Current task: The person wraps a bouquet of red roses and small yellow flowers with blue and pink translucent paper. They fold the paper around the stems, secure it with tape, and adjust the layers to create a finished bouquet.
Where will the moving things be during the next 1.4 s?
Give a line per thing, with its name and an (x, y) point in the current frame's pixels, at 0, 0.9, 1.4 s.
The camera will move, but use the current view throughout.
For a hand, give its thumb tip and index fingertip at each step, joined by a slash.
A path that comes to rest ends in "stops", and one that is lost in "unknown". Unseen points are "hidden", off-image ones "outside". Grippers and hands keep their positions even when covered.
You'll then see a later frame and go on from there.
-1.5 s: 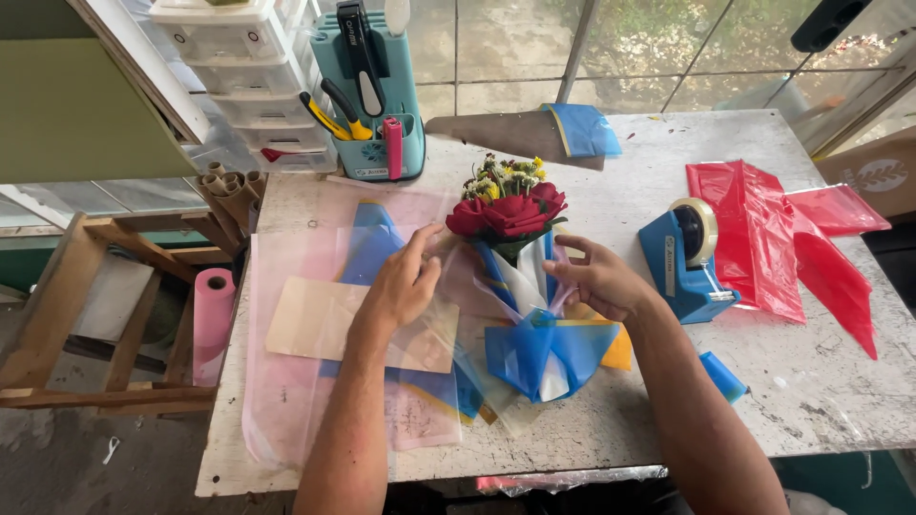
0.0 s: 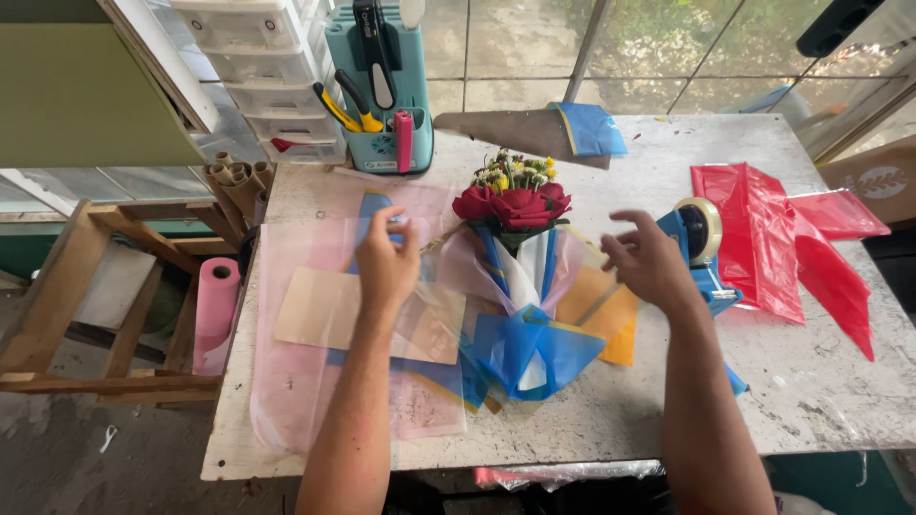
left hand: (419, 225)/(403, 213) (434, 242)/(418, 235) (461, 285)/(471, 292)
right hand: (604, 241)/(614, 220) (596, 260)/(600, 266) (592, 291)/(580, 286)

